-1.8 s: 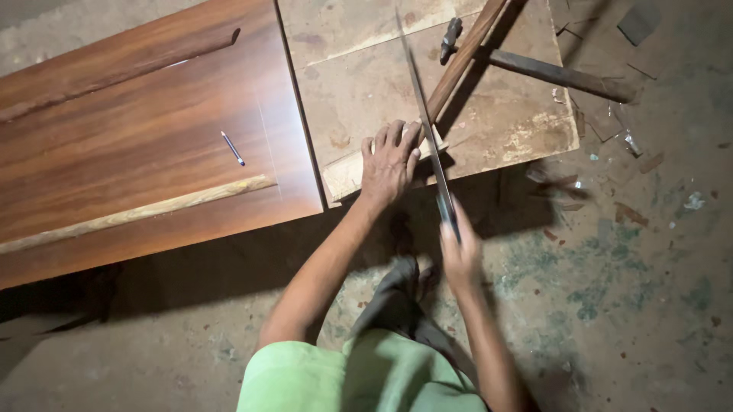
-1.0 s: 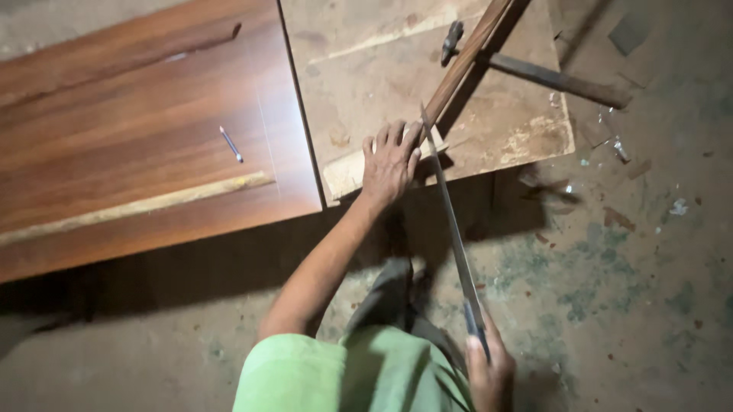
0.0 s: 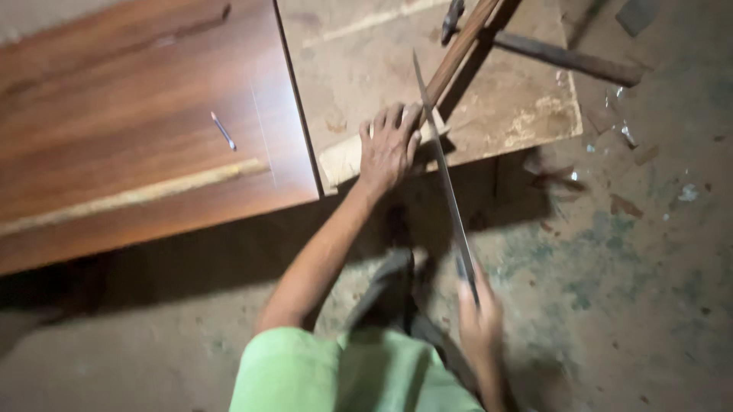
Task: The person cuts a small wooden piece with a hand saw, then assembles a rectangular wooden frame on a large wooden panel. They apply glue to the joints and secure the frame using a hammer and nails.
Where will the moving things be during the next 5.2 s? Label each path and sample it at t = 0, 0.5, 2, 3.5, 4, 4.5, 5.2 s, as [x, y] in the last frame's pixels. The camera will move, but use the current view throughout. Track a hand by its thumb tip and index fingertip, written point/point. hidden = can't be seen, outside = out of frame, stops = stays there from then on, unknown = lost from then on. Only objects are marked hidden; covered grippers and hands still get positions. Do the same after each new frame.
hand saw with dark handle: [448, 189] [429, 116] [474, 174] [429, 121] [445, 175] [450, 213] [412, 73]
left hand: [416, 136]/[414, 102] [415, 134]/[414, 101] [414, 125]/[413, 91] [410, 126]/[409, 94] [405, 122]/[403, 89] [405, 125]/[403, 91] [408, 127]/[406, 93]
right hand: [464, 276]/[468, 246] [444, 206]/[450, 183] [489, 292]/[485, 292] [445, 206]/[454, 184] [462, 267]/[467, 246] [471, 306]/[477, 282] [431, 163]/[436, 145]

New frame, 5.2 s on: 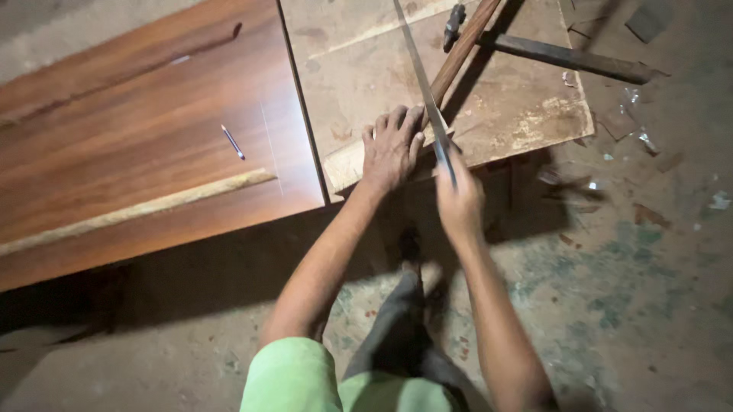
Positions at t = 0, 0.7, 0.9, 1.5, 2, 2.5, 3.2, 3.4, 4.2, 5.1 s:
hand saw with dark handle: [424, 86] [422, 92] [469, 247] [463, 245] [458, 217] [438, 84] [434, 141] [454, 206] [475, 221] outside
hammer with wooden handle: [536, 50] [536, 50] [536, 50] [536, 50] [536, 50] [536, 50] [536, 50] [536, 50] [536, 50] [505, 19]
short dark wooden molding piece: hidden hidden hidden hidden [420, 122] [419, 119] [419, 115] [416, 116] [418, 121] [412, 97]
left hand: [421, 139]/[419, 106] [421, 140]/[416, 108] [419, 137]/[414, 105] [419, 140]/[415, 107] [420, 138]/[417, 107] [421, 138]/[418, 105] [422, 134]/[417, 101] [418, 135]/[415, 102] [420, 131]/[415, 100] [417, 117]/[408, 81]
right hand: [446, 174]/[450, 156] [444, 182]/[445, 170] [488, 341]/[495, 316] [482, 343]/[481, 327] [482, 324]/[485, 313] [471, 188]/[466, 186] [473, 232]/[464, 231] [493, 293]/[487, 292] [509, 310]/[503, 302] [477, 53]/[485, 31]

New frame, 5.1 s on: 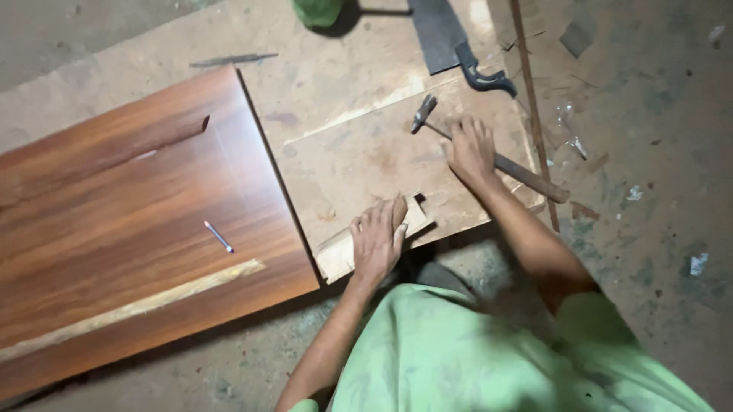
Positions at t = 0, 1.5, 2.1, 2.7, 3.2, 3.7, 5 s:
hammer with wooden handle: [481, 151] [429, 122] stops
short dark wooden molding piece: [399, 211] [380, 283] [231, 272] [181, 249] [176, 246] [167, 263] [172, 239]
left hand: [406, 227]/[392, 197] [348, 308]/[355, 274] [274, 302]/[280, 292] [182, 264]/[186, 236] [178, 266]/[180, 238] [166, 281]/[167, 250] [171, 258]/[171, 229]
right hand: [445, 143]/[449, 122] [388, 300]/[383, 278] [263, 319]/[272, 286] [196, 291]/[201, 270] [186, 295]/[192, 274] [249, 328]/[252, 312] [237, 319]/[236, 312]

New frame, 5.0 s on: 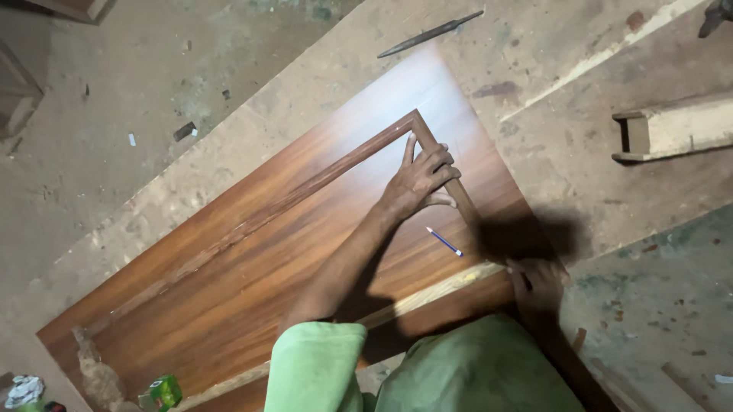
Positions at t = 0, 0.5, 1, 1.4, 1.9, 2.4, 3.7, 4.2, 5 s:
short dark wooden molding piece: [456, 187] [461, 189] [448, 192] [447, 177] [464, 191] [466, 199] [473, 197] [467, 209] [471, 186]
left hand: [454, 207]/[457, 175] [458, 202]/[463, 169] [463, 212]/[457, 182] [459, 193]/[454, 174] [458, 191]/[462, 183] [456, 195]/[462, 185] [477, 190]/[448, 163] [475, 195]/[447, 168] [493, 195]/[471, 162]
right hand: [514, 271]/[512, 263] [517, 273]/[517, 265] [531, 283]/[534, 269] [510, 259]/[517, 245] [477, 238]/[492, 221] [478, 238]/[491, 224] [587, 235]/[588, 224] [596, 253]/[591, 244] [703, 210]/[716, 191]

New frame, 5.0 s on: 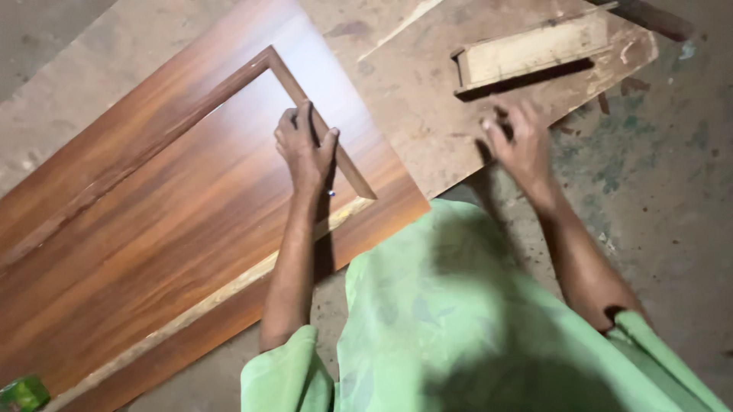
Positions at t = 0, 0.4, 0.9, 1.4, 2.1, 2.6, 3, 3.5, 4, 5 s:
hammer with wooden handle: [653, 17] outside [475, 120] [411, 262] [239, 397] [243, 404] [360, 348] [478, 189] [458, 162] [469, 226]
short dark wooden molding piece: [321, 126] [343, 130] stops
small blue pencil: [329, 191] [331, 180] [333, 167] [240, 261] [213, 250] stops
small green box of nails: [23, 395] [23, 395] [23, 395] [23, 395] outside [118, 318] [225, 178] [220, 175] [237, 197] [242, 195]
left hand: [337, 131]/[308, 99] [312, 146]/[296, 131] [328, 179]/[327, 168] [225, 277]/[222, 273] outside [111, 344]/[79, 341] [228, 203]/[218, 190] [209, 185]/[209, 175] [226, 200]/[218, 197] [370, 204]/[372, 198]
right hand: [491, 117]/[498, 100] outside unknown

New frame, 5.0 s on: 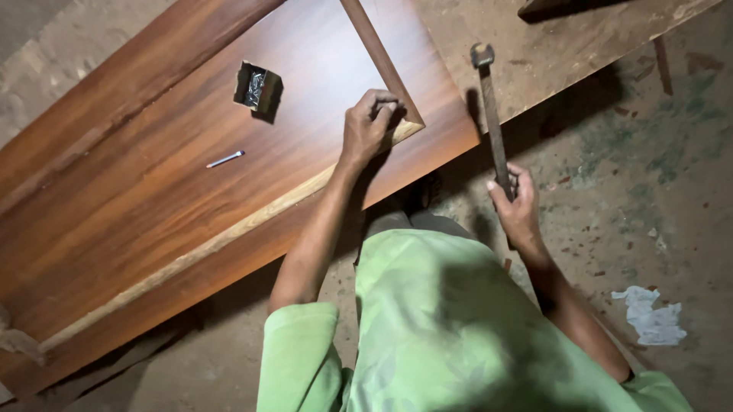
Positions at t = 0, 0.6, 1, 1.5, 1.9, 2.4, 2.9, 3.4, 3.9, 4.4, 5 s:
hammer with wooden handle: [495, 132] [514, 151] [466, 137] [456, 142] [463, 143] [456, 140] [467, 137] [510, 33] [512, 22] stops
left hand: [391, 106]/[395, 101] [405, 105]/[408, 106] [406, 108]/[406, 107] [405, 110]/[405, 104] [399, 102]/[404, 84] [398, 102]/[402, 85] [395, 97]/[398, 78] [372, 75]/[384, 64] [253, 66]/[246, 53] [267, 71]/[261, 60] [275, 71]/[268, 60]
right hand: [490, 186]/[501, 169] [501, 198]/[508, 186] [487, 178]/[491, 148] [479, 175]/[476, 147] [481, 176]/[480, 149] [479, 171]/[477, 143] [481, 165]/[481, 137] [524, 67]/[531, 39] [522, 60]/[534, 38] stops

